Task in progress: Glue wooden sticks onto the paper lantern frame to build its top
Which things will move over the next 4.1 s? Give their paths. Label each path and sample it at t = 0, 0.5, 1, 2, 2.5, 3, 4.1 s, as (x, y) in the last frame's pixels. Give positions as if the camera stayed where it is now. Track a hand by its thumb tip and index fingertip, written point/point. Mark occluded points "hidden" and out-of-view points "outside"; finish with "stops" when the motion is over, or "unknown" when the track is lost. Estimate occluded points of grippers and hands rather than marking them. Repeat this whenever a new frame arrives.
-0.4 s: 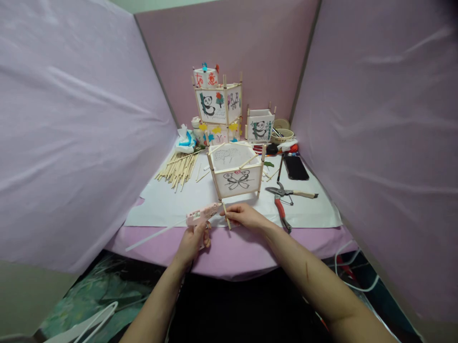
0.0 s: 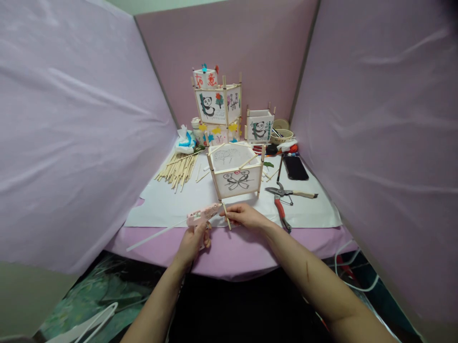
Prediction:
pink hot glue gun: (203, 214) (205, 222) (210, 225) (211, 225) (165, 211) (161, 203) (159, 207)
paper lantern with butterfly and flower drawings: (236, 171) (236, 171) (236, 171) (236, 171) (236, 171) (236, 171) (226, 175)
short wooden stick: (226, 215) (230, 211) (232, 209) (232, 208) (231, 217) (234, 142) (210, 164)
left hand: (207, 221)/(209, 229) (208, 229)/(210, 238) (210, 231)/(212, 242) (213, 231)/(213, 242) (169, 217)/(165, 212) (169, 202)/(154, 203) (205, 185)/(207, 184)
right hand: (222, 215)/(221, 220) (226, 209)/(222, 211) (228, 206)/(224, 208) (229, 206)/(225, 207) (228, 211)/(223, 214) (227, 137)/(234, 144) (195, 163)/(204, 159)

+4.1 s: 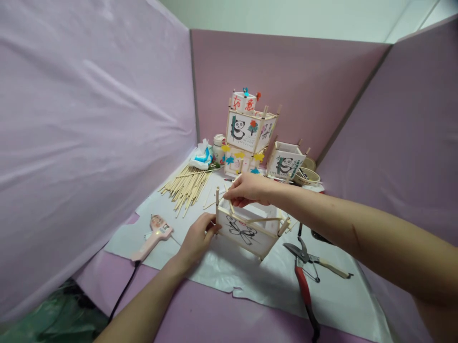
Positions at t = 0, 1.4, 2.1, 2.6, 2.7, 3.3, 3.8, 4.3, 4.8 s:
left hand: (218, 225)/(219, 224) (217, 226)/(219, 224) (217, 226)/(220, 224) (217, 226)/(219, 225) (217, 226)/(219, 225) (217, 226)/(219, 224) (217, 227)/(219, 223) (212, 201)/(216, 202) (209, 218)/(209, 203)
right hand: (217, 202)/(228, 200) (218, 207)/(228, 205) (223, 206)/(229, 205) (223, 206)/(229, 205) (222, 207)/(229, 205) (220, 205)/(229, 206) (299, 182)/(293, 182) (284, 228)/(279, 217) (279, 245)/(273, 231)

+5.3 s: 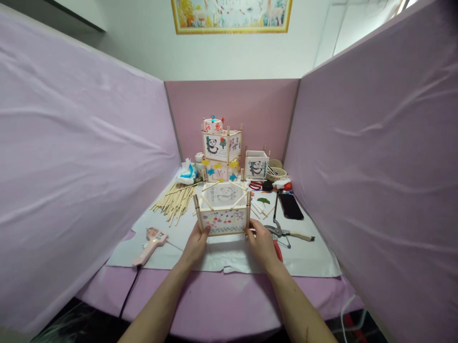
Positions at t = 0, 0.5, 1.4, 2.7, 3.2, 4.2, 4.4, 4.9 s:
paper lantern with butterfly and flower drawings: (224, 210) (223, 209) (226, 209) (227, 209) (228, 209) (227, 208) (227, 208) (221, 179)
left hand: (210, 223)/(209, 218) (207, 236)/(204, 229) (207, 240)/(205, 230) (207, 240)/(206, 229) (207, 240)/(204, 228) (206, 240)/(205, 228) (207, 239)/(205, 227) (197, 207)/(198, 194)
right hand: (247, 229)/(243, 221) (246, 236)/(246, 227) (247, 237)/(248, 237) (248, 237)/(249, 239) (248, 237)/(249, 238) (249, 237)/(249, 238) (249, 236)/(248, 238) (250, 204)/(252, 209)

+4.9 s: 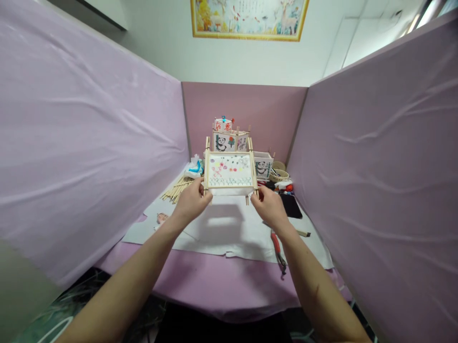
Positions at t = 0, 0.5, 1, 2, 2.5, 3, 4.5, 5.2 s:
paper lantern with butterfly and flower drawings: (230, 172) (230, 201) (230, 203) (233, 199) (234, 210) (234, 210) (232, 199) (233, 199)
right hand: (254, 195)/(256, 200) (249, 199)/(254, 208) (258, 220)/(256, 219) (252, 216)/(249, 216) (252, 216)/(246, 208) (261, 233)/(256, 220) (246, 227)/(251, 208) (247, 227)/(250, 209)

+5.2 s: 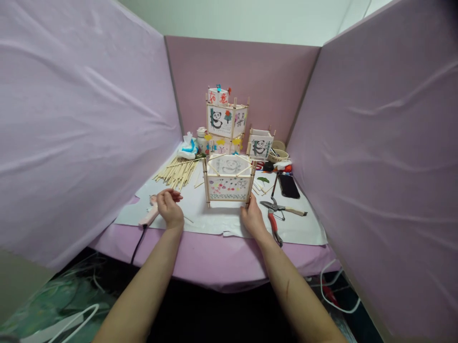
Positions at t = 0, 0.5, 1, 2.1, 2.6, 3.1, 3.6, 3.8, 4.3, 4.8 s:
left hand: (167, 192)/(172, 192) (197, 198)/(199, 196) (208, 204)/(208, 194) (203, 187)/(202, 184) (210, 199)/(211, 195) (210, 201)/(211, 198) (210, 196)/(207, 193) (201, 194)/(203, 196) (203, 195)/(204, 197) (209, 201)/(210, 195)
right hand: (244, 208)/(247, 190) (243, 208)/(246, 191) (243, 208)/(246, 191) (222, 224)/(218, 207) (242, 207)/(248, 192) (243, 207)/(249, 193) (243, 207)/(253, 191) (243, 207)/(252, 191) stops

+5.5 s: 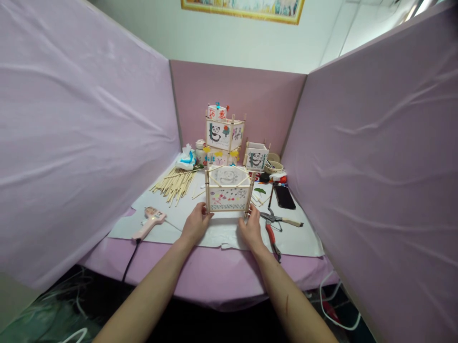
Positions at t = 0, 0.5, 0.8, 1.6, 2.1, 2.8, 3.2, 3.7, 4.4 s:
long wooden stick: hidden hidden hidden (224, 164) (233, 172) (196, 156) hidden hidden hidden
short wooden stick: hidden hidden hidden hidden hidden (266, 192) (264, 200) (269, 181) (226, 169)
left hand: (211, 213)/(207, 206) (182, 190)/(183, 188) (196, 193)/(195, 193) (212, 165)/(211, 166) (216, 170)/(220, 172) (185, 160)/(177, 159) unknown
right hand: (243, 219)/(249, 204) (243, 218)/(249, 204) (243, 217)/(250, 205) (243, 218)/(248, 205) (243, 219)/(248, 205) (275, 205)/(271, 202) (266, 198)/(266, 198) (271, 185)/(269, 190) (235, 171)/(234, 172)

